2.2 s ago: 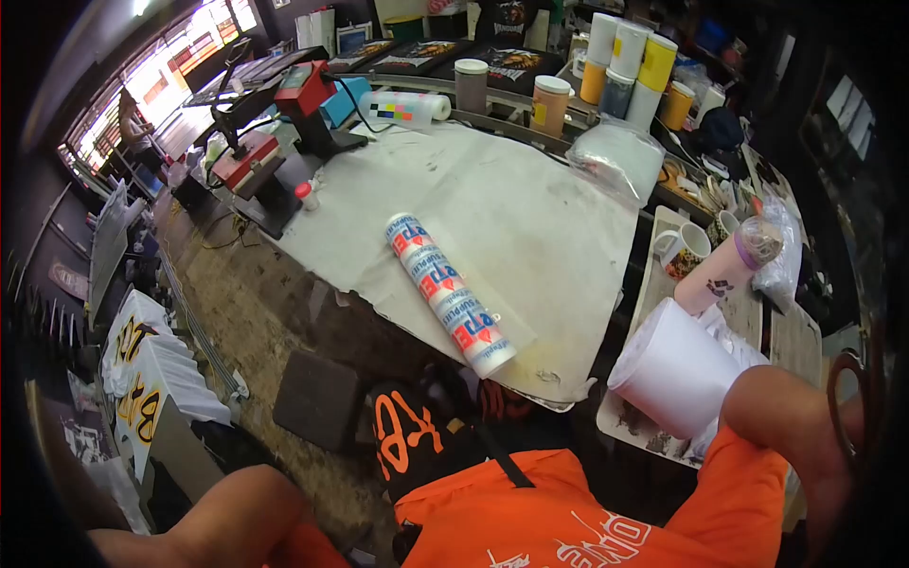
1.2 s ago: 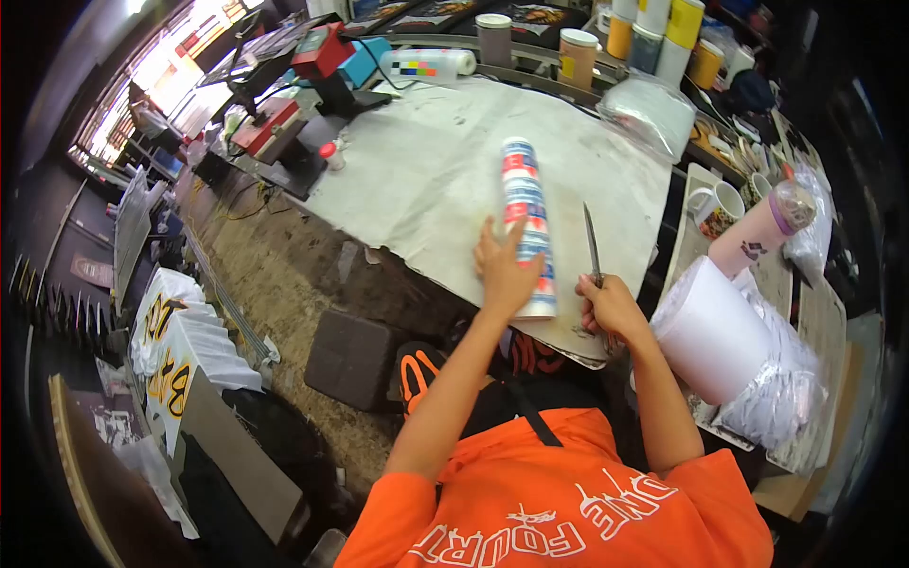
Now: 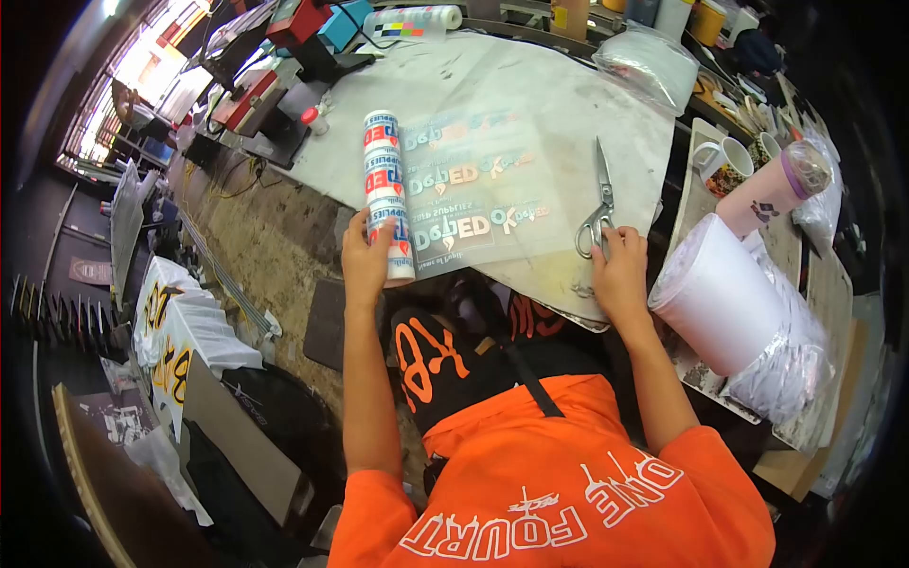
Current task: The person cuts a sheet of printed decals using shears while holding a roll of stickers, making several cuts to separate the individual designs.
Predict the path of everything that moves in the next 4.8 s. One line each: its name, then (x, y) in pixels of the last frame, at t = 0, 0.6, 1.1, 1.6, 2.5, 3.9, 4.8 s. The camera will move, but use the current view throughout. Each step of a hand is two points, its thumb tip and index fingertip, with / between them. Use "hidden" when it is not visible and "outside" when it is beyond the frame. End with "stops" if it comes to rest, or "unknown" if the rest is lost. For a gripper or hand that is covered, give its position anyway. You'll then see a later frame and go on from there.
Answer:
roll of printed decal film: (386, 196) (438, 167) (421, 174) (437, 171) (423, 159) stops
large metal shears: (604, 202) (616, 236) (625, 267) (563, 312) (517, 285) (507, 266) (502, 255)
left hand: (392, 219)/(370, 210) (460, 198)/(428, 187) (416, 195)/(392, 157) (460, 197)/(426, 151) (441, 184)/(417, 132) (451, 184)/(424, 137) (459, 184)/(430, 136)
right hand: (605, 249)/(611, 224) (604, 285)/(613, 265) (613, 320)/(624, 289) (561, 369)/(583, 341) (523, 323)/(530, 323) (509, 299)/(503, 286) (503, 286)/(505, 275)

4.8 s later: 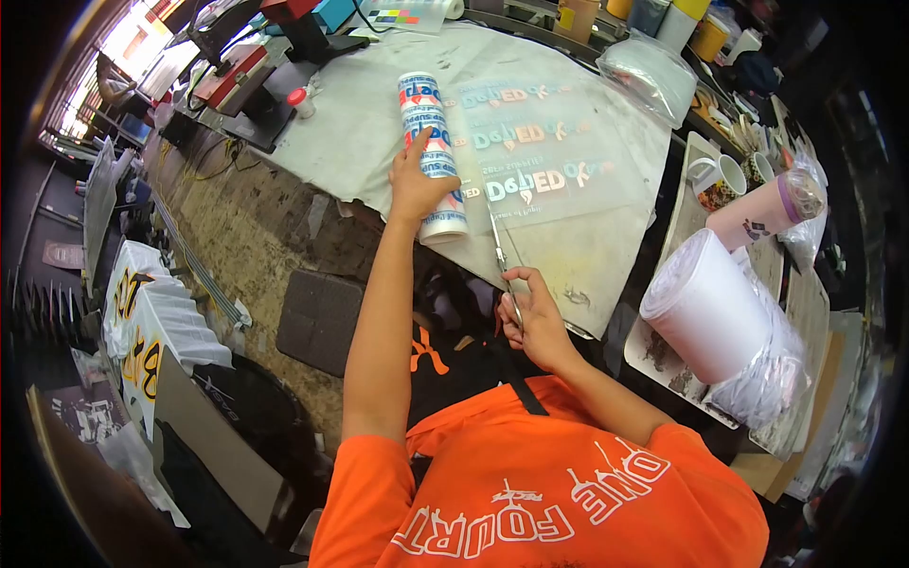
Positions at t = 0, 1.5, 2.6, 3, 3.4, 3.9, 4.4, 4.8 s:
roll of printed decal film: (430, 155) (432, 156) (436, 167) (437, 171) (439, 167) (433, 168) (422, 169) (540, 125)
large metal shears: (501, 258) (490, 207) (486, 178) (479, 151) (479, 124) (525, 128) (580, 249) (609, 252)
right hand: (501, 291)/(502, 279) (488, 213)/(494, 210) (479, 180)/(490, 174) (474, 156)/(479, 151) (480, 116)/(484, 127) (529, 151)/(527, 132) (575, 308)/(589, 266) (584, 301)/(601, 275)

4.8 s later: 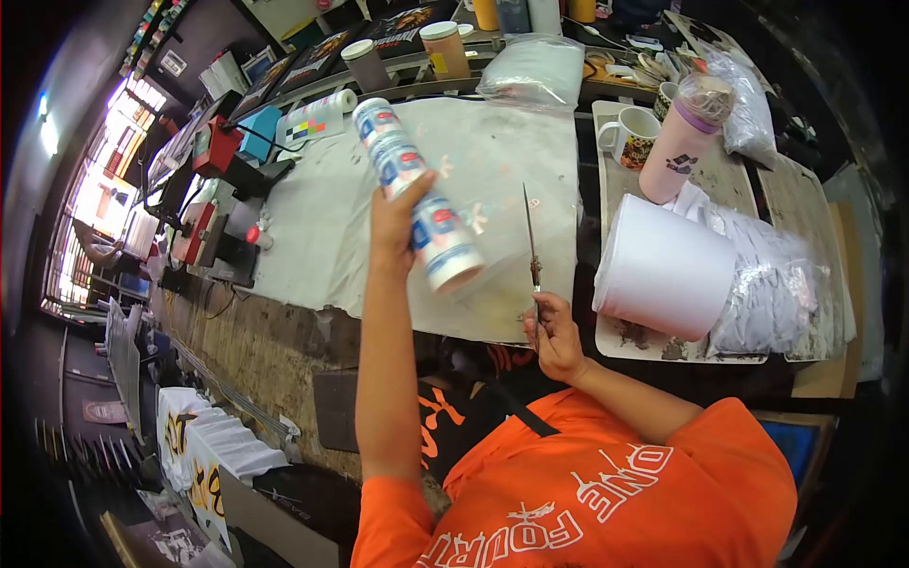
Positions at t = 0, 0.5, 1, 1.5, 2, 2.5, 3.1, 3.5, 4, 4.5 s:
roll of printed decal film: (415, 195) (452, 211) (366, 264) (373, 258) (344, 283) stops
large metal shears: (534, 267) (531, 265) (523, 269) (498, 321) (487, 378) (463, 349) (452, 344) (453, 346) (443, 337) (440, 330)
cut translucent decal sheet: hidden hidden (458, 220) (458, 210) (445, 225) (442, 229) (431, 226) stops
left hand: (432, 178)/(419, 174) (468, 203)/(405, 193) (392, 263)/(342, 255) (386, 266)/(338, 259) (365, 297)/(319, 268) (388, 296)/(329, 263) (396, 299)/(332, 264) stops
right hand: (531, 319)/(534, 291) (527, 319)/(532, 291) (524, 323)/(524, 295) (515, 360)/(514, 318) (507, 418)/(495, 374) (480, 385)/(474, 351) (463, 379)/(460, 348) (463, 382)/(461, 358) (451, 368)/(455, 354) (445, 358)/(450, 343)

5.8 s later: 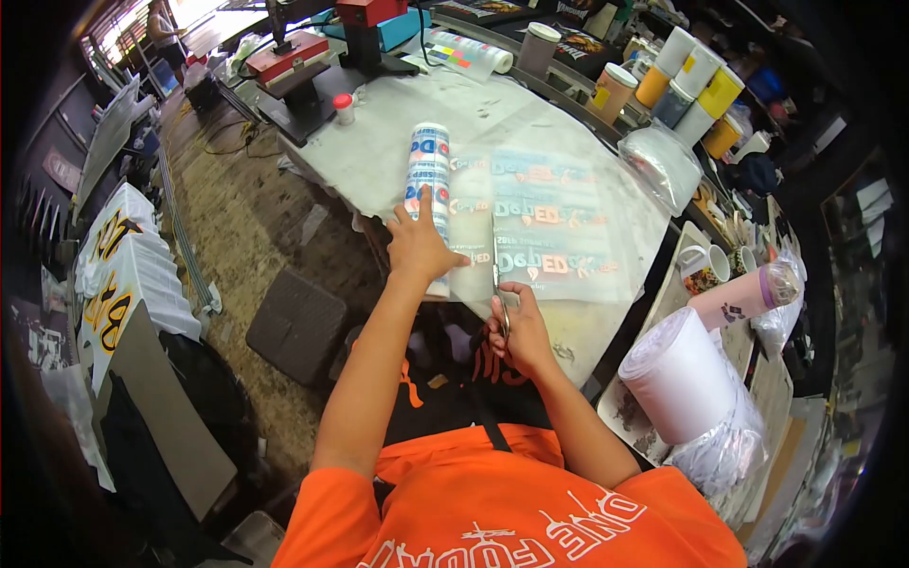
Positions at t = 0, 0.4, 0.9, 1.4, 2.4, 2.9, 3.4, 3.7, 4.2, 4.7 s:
roll of printed decal film: hidden (429, 206) (432, 207) (432, 207) (433, 208) (427, 207) (572, 197) (553, 219) (481, 206) (384, 223)
large metal shears: (496, 277) (496, 267) (496, 258) (495, 233) (530, 155) (594, 291) (615, 316) (620, 304) (630, 306) (621, 294)
cut translucent decal sheet: (558, 224) (558, 224) (558, 224) (558, 224) (558, 224) (558, 224) (616, 226) (616, 235) (622, 241) (620, 226)
right hand: (491, 296)/(498, 289) (489, 282)/(497, 278) (486, 268)/(494, 265) (485, 238)/(494, 240) (524, 166)/(529, 165) (574, 331)/(588, 311) (595, 331)/(612, 316) (594, 332)/(610, 318) (598, 330)/(619, 313) (612, 314)/(614, 300)

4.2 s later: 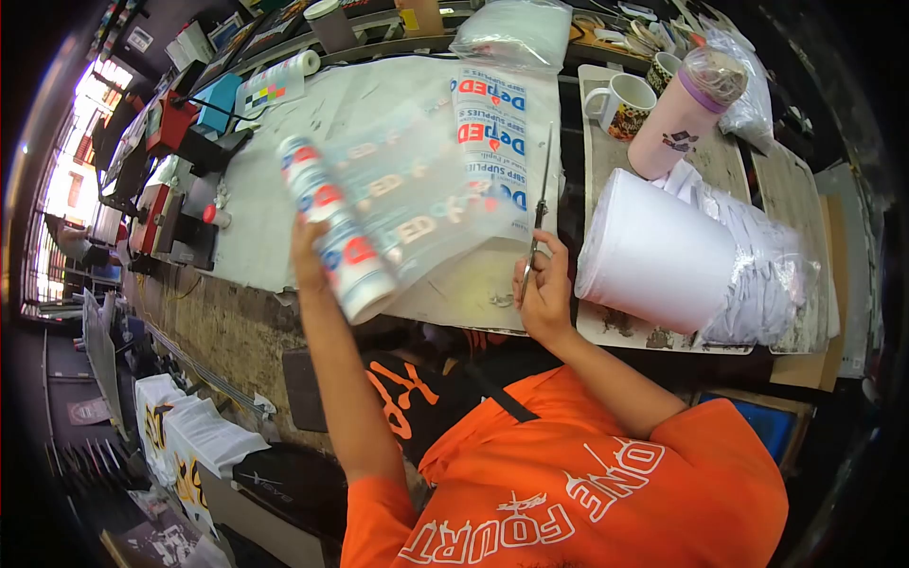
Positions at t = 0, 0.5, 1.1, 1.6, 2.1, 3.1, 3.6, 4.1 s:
roll of printed decal film: (335, 227) (276, 304) (211, 324) (195, 373) (197, 373) (183, 313) (396, 109) (393, 186)
large metal shears: (541, 213) (513, 215) (452, 157) (338, 224) (337, 226) (388, 272) (436, 314) (438, 318)
cut translucent decal sheet: (494, 149) (461, 147) (425, 192) (419, 183) stops
left hand: (324, 221)/(322, 196) (270, 304)/(264, 277) (196, 332)/(197, 302) (184, 387)/(180, 353) (187, 389)/(182, 350) (155, 314)/(151, 271) (376, 20)/(377, 11) (414, 174)/(365, 161)
right hand: (519, 261)/(534, 229) (510, 247)/(514, 223) (467, 210)/(458, 183) (359, 242)/(344, 237) (360, 242)/(348, 238) (429, 295)/(403, 288) (477, 343)/(450, 334) (475, 343)/(449, 331)

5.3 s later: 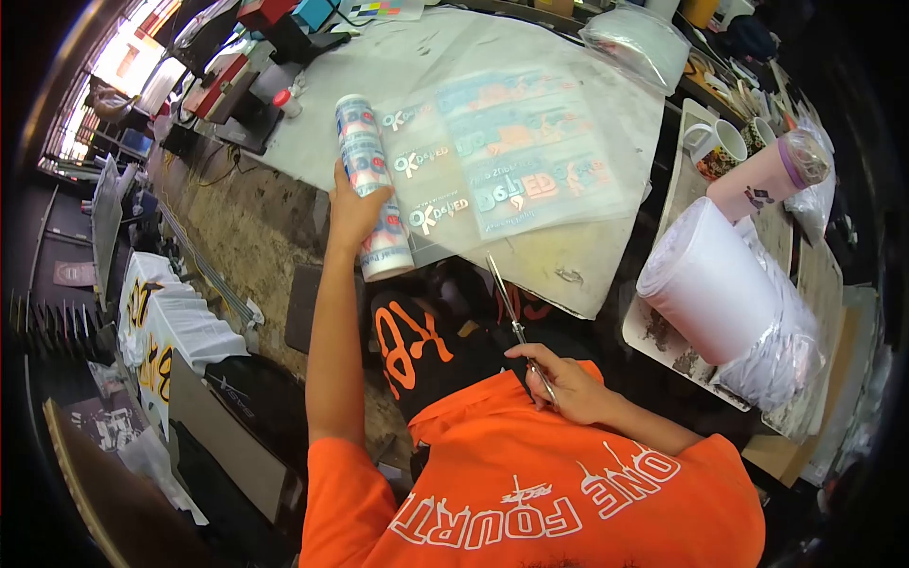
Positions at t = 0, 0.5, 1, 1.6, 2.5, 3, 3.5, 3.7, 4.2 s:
roll of printed decal film: (371, 185) (373, 171) (377, 178) (390, 173) stops
large metal shears: (517, 329) (490, 300) (481, 289) (482, 284) (475, 266) (468, 249) (464, 236) (459, 216) (453, 202)
left hand: (388, 185)/(340, 159) (412, 183)/(352, 136) (416, 192)/(356, 142) (443, 177)/(411, 141) (434, 174)/(424, 148) stops
right hand: (525, 376)/(513, 345) (497, 343)/(487, 319) (482, 330)/(480, 307) (484, 326)/(483, 307) (472, 297)/(477, 279) (464, 276)/(472, 261) (459, 252)/(469, 243) (454, 228)/(466, 225) (440, 212)/(457, 211)

